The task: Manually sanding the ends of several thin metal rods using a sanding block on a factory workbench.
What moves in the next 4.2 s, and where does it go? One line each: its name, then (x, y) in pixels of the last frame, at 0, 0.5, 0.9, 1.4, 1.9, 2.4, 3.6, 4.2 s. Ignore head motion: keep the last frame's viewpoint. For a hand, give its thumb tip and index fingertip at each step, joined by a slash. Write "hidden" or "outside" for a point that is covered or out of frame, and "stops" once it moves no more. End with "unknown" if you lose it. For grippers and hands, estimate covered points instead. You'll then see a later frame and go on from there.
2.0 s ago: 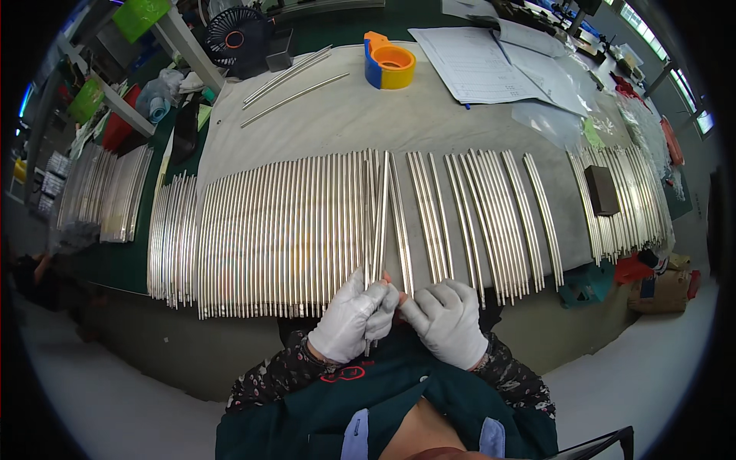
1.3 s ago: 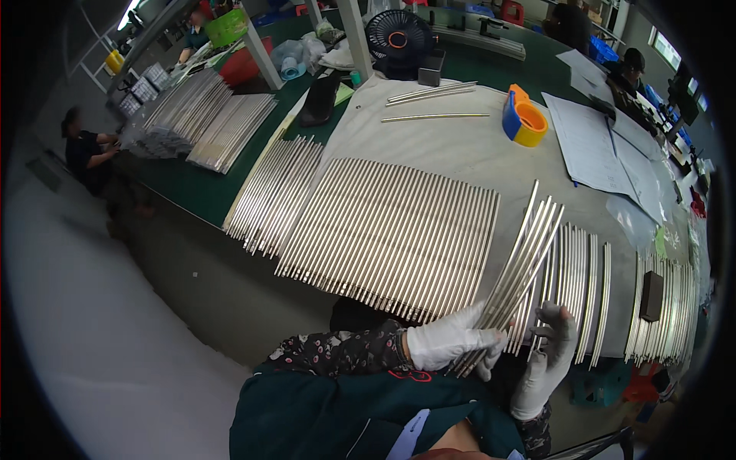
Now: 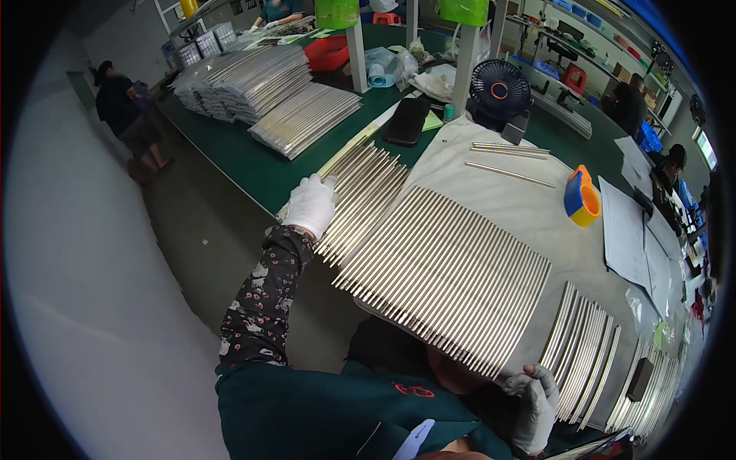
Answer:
wide row of metal rods: (446, 276) (446, 276) (446, 276) (462, 272) (480, 291) (487, 301) (487, 300) (481, 297)
loose group of metal rods: (578, 351) (578, 351) (578, 351) (564, 355) (554, 342) hidden hidden hidden
left hand: (332, 197)/(328, 184) (330, 211)/(321, 197) (310, 211)/(307, 189) (441, 336)/(466, 288) (440, 342)/(469, 299) (441, 346)/(472, 301) (501, 405)/(534, 366) (526, 429)/(558, 389)
right hand: (537, 377)/(528, 368) (547, 393)/(544, 383) outside (578, 379)/(604, 363) (499, 372)/(532, 333) (551, 364)/(577, 342) (575, 346)/(587, 330) (581, 347)/(590, 333)

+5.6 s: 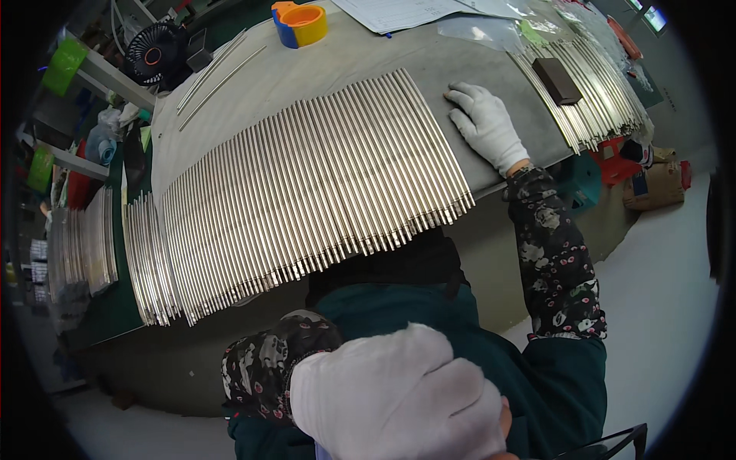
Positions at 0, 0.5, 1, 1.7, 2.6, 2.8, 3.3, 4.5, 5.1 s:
wide row of metal rods: (313, 190) (304, 181) (302, 181) (308, 182) (300, 181) (299, 184) (300, 185) (318, 178) (302, 181)
left hand: (502, 419)/(500, 393) (380, 271)/(364, 200) (400, 278)/(382, 195) (420, 263)/(408, 195) (407, 269)/(373, 188) (393, 269)/(352, 198) (393, 270)/(356, 202) (412, 259)/(394, 191) (313, 262)/(260, 207)
right hand: (452, 111)/(448, 95) (431, 257)/(417, 183) (437, 247)/(428, 183) (426, 263)/(421, 188) (428, 251)/(414, 183) (424, 251)/(412, 181) (430, 251)/(416, 183) (436, 246)/(429, 185) (475, 162)/(476, 116)

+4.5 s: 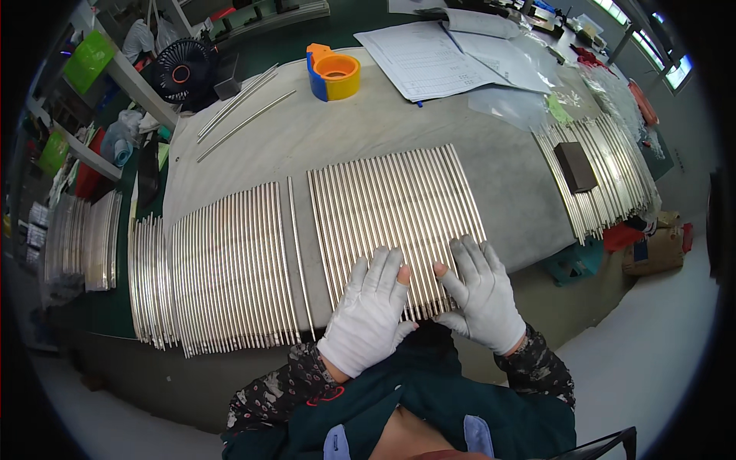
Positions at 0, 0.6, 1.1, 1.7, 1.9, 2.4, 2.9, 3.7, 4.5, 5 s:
wide row of metal rods: (336, 247) (327, 250) (322, 249) (333, 246) (325, 251) (314, 251) (315, 251) (294, 255) (321, 249) (321, 251)
left hand: (411, 329)/(405, 266) (317, 319)/(273, 259) (377, 342)/(352, 268) (349, 352)/(340, 282) (339, 352)/(327, 281) (254, 320)/(218, 274) (287, 338)/(247, 269) (241, 324)/(199, 272) (265, 364)/(248, 310) (354, 366)/(352, 302)
right hand: (435, 320)/(438, 265) (486, 248)/(494, 200) (484, 239)/(491, 202) (490, 240)/(495, 204) (484, 239)/(486, 201) (491, 232)/(493, 198) (495, 230)/(497, 197) unknown

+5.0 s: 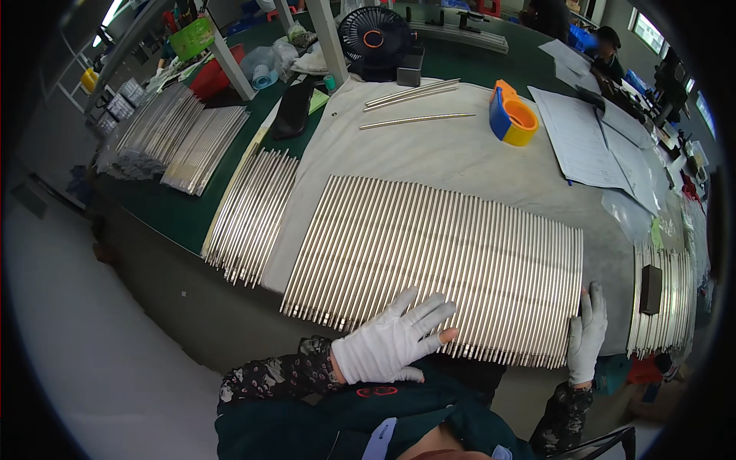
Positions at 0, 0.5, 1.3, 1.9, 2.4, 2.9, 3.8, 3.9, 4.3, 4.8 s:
wide row of metal rods: (439, 268) (440, 268) (451, 274) (442, 269) (426, 263) (428, 267) (432, 269) (438, 270) (454, 272) (454, 269)
dark brown sanding block: (651, 290) (651, 290) (650, 285) (662, 271) (446, 191) (382, 181) (488, 181) (550, 202) (613, 267) (616, 273)
left hand: (418, 380)/(456, 325) (426, 367)/(458, 316) (375, 353)/(401, 293) (386, 356)/(410, 293) (353, 346)/(383, 287) (358, 350)/(383, 294) (349, 344)/(374, 287) (347, 342)/(372, 287) (348, 345)/(377, 283) (441, 380)/(480, 320)
right hand: (574, 316)/(586, 289) (577, 318)/(588, 292) (634, 288)/(654, 278) (649, 282)/(669, 262) (454, 219)/(465, 172) (394, 207)/(404, 179) (486, 200)/(493, 179) (547, 219)/(556, 195) (600, 279)/(625, 258) (505, 377)/(533, 315)

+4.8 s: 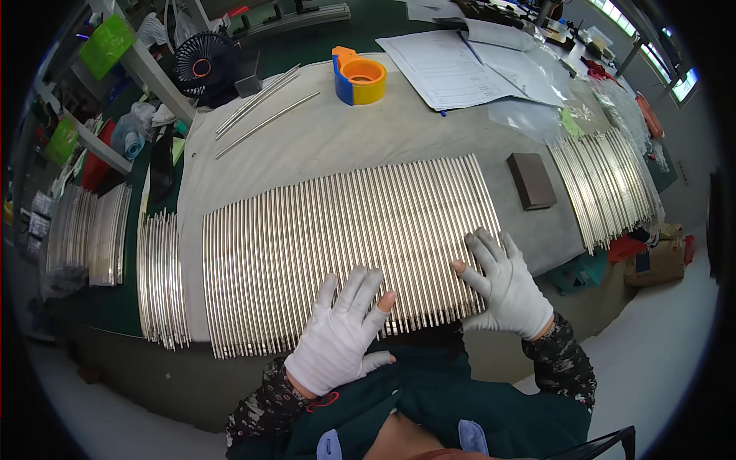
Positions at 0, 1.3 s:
left hand: (390, 362)/(394, 292) (392, 349)/(404, 281)

